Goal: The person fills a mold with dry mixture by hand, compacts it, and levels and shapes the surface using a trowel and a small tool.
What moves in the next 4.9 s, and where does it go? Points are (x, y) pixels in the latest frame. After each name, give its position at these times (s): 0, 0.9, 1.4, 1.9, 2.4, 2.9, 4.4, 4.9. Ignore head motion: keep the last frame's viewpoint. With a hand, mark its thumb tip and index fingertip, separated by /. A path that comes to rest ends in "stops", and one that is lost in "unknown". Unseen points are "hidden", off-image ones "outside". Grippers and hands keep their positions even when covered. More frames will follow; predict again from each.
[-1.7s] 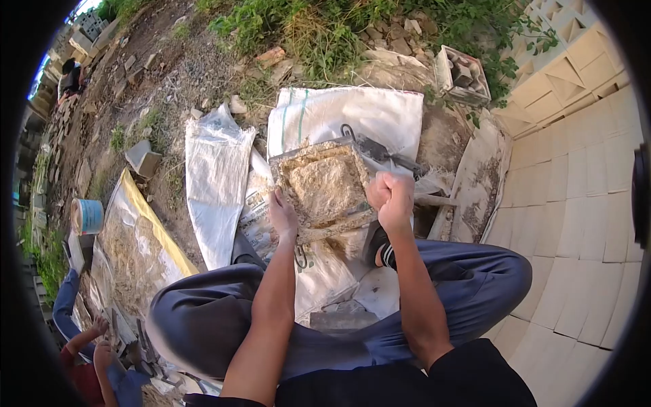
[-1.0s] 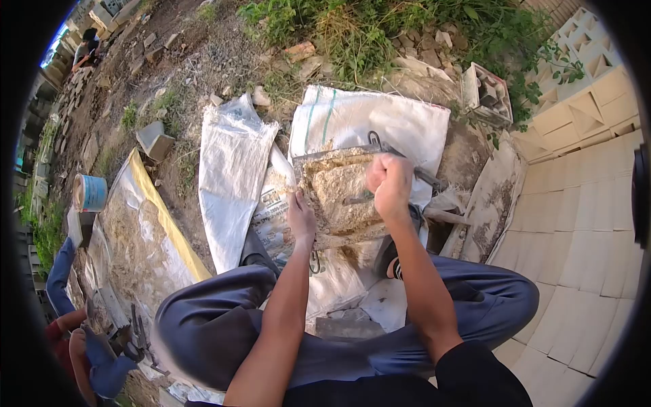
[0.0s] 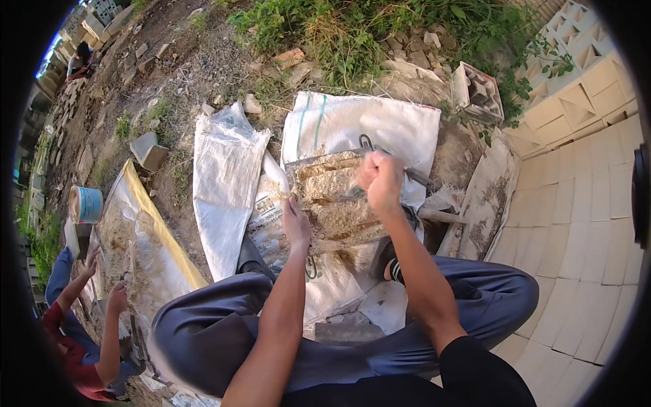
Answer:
metal tamping tool with green band: (361, 189) (364, 199) (389, 196) (413, 194) (398, 204) (367, 209) (406, 187) (410, 171)
left hand: (293, 195)/(295, 200) (292, 200)/(295, 207) (293, 196)/(295, 201) (352, 237)/(348, 217) (342, 221)/(341, 207) (318, 205)/(307, 186) (315, 204)/(309, 187) (355, 222)/(353, 212)
right hand: (375, 154)/(379, 178) (396, 146)/(382, 180) (393, 164)/(373, 188) (459, 154)/(439, 178) (444, 158)/(422, 187) (397, 162)/(386, 193) (424, 144)/(423, 180) (407, 154)/(402, 180)

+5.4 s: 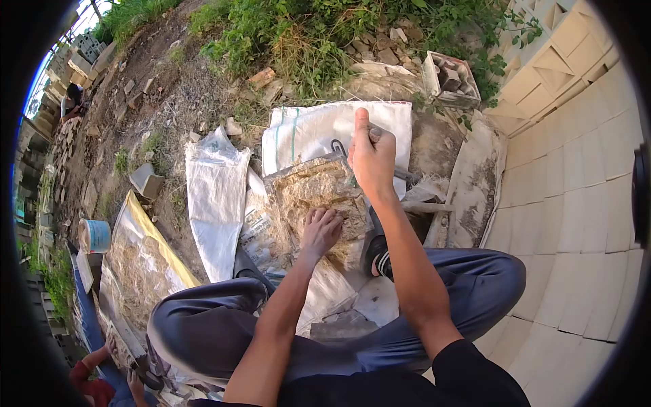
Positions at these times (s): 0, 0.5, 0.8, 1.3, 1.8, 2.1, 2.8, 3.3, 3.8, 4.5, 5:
metal tamping tool with green band: (361, 168) (339, 212) (347, 203) (345, 160) (317, 164) (308, 169) (308, 161) (306, 166) (321, 142) (297, 151) (403, 127)
left hand: (340, 226)/(340, 219) (310, 213)/(303, 197) (309, 214)/(301, 199) (316, 196)/(307, 180) (296, 205)/(284, 190) (294, 206)/(287, 192) (293, 208)/(283, 191) (294, 207)/(281, 190) (294, 206)/(282, 189) (300, 206)/(282, 191) (325, 182)/(304, 165)
right hand: (359, 117)/(359, 153) (364, 174)/(356, 202) (356, 174)/(347, 198) (363, 108)/(368, 142) (316, 134)/(320, 159) (313, 124)/(319, 154) (321, 115)/(318, 142) (296, 147)/(303, 171) (309, 126)/(308, 150) (282, 140)/(291, 161) (389, 55)/(399, 94)

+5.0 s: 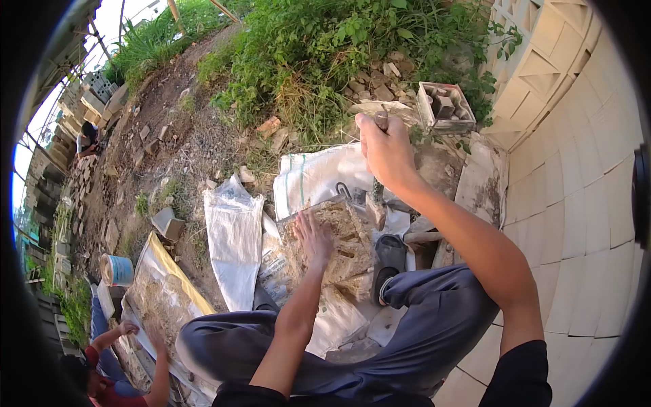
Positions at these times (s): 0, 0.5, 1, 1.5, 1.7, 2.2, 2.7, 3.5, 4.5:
metal tamping tool with green band: (377, 178) (380, 170) (314, 211) (311, 209) (315, 191) (318, 209) (322, 200) (321, 214) (357, 192)
left hand: (331, 223)/(311, 209) (324, 230)/(313, 213) (301, 237)/(292, 225) (303, 234)/(295, 221) (306, 238)/(299, 225) (303, 238)/(295, 227) (312, 240)/(308, 227) (299, 247)/(291, 229) (325, 243)/(311, 229)
right hand: (359, 117)/(371, 150) (353, 120)/(371, 156) (308, 190)/(313, 210) (300, 194)/(304, 210) (306, 171)/(308, 192) (311, 195)/(315, 213) (316, 180)/(319, 199) (311, 197)/(318, 216) (347, 170)/(351, 192)

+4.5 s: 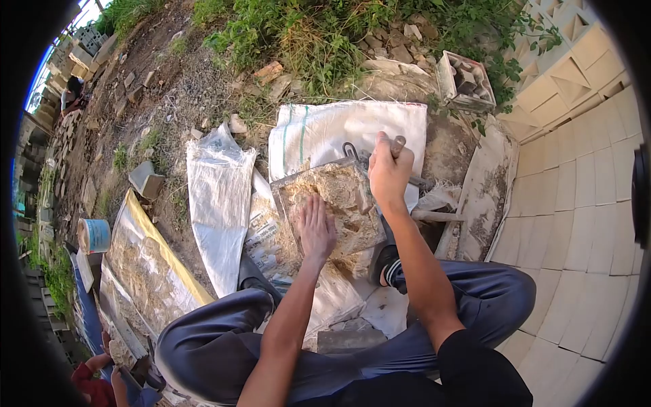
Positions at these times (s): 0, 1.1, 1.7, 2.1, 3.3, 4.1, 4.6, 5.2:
metal tamping tool with green band: (389, 163) (330, 205) (350, 159) (348, 159) (320, 212) (284, 209) (292, 186) (289, 175)
left hand: (328, 213)/(313, 195) (302, 212)/(294, 196) (322, 192)/(319, 181) (312, 195)/(311, 187) (276, 210)/(285, 220) stops
right hand: (379, 133)/(382, 161) (335, 166)/(340, 190) (353, 114)/(364, 141) (364, 119)/(364, 148) (310, 192)/(310, 214) (282, 177)/(293, 201) (291, 152)/(288, 170) (280, 154)/(280, 176)

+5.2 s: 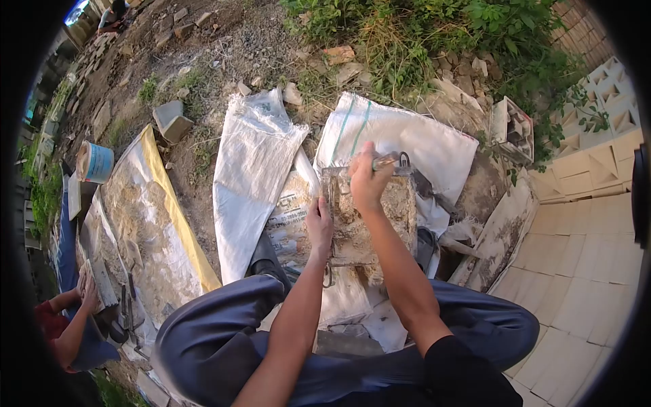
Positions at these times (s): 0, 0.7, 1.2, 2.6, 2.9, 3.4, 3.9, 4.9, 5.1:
metal tamping tool with green band: (368, 171) (368, 192) (394, 253) (563, 190) (548, 179) (466, 194) (417, 202) hidden hidden
flat-bladed metal trowel: (430, 192) (430, 192) (430, 192) (430, 192) (430, 192) (430, 192) (430, 192) (500, 213) (512, 232)
left hand: (323, 197)/(327, 206) (320, 199)/(327, 210) (323, 197)/(327, 204) (373, 207)/(361, 184) (393, 214)/(388, 193) (374, 224)/(351, 200) unknown
right hand: (365, 145)/(358, 169) (365, 169)/(360, 194) (390, 220)/(380, 247) (536, 164)/(524, 181) (524, 163)/(515, 169) (451, 187)/(452, 193) (414, 206)/(419, 204) (503, 208)/(498, 219) (512, 233)/(503, 247)

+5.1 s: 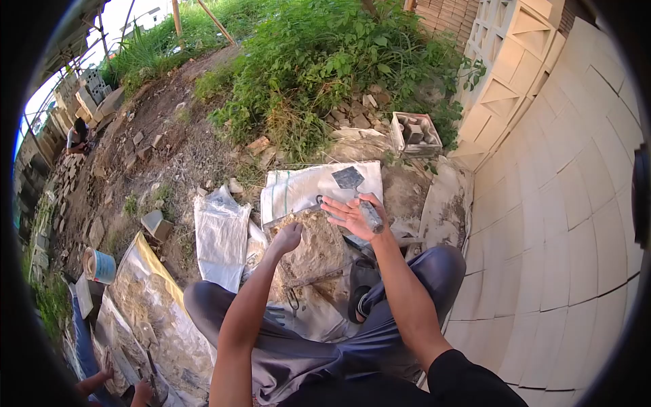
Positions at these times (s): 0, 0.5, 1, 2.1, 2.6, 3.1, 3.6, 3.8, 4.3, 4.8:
flat-bladed metal trowel: (358, 194) (337, 203) (327, 240) (304, 290) (359, 228) (350, 223) (352, 227) (352, 231) stops
left hand: (301, 224)/(300, 224) (332, 234)/(327, 233) (283, 263)/(275, 249) (276, 257)/(275, 252) (323, 261)/(299, 249) (340, 229)/(322, 215) (344, 250)/(328, 234) (337, 236)/(321, 223) (327, 227)/(313, 217) (306, 234)/(296, 224)
right hand: (364, 196)/(357, 206) (341, 210)/(332, 217) (325, 251)/(335, 255) (309, 302)/(325, 303) (353, 235)/(354, 250) (348, 236)/(349, 245) (350, 236)/(351, 248) (348, 241)/(353, 248) stops

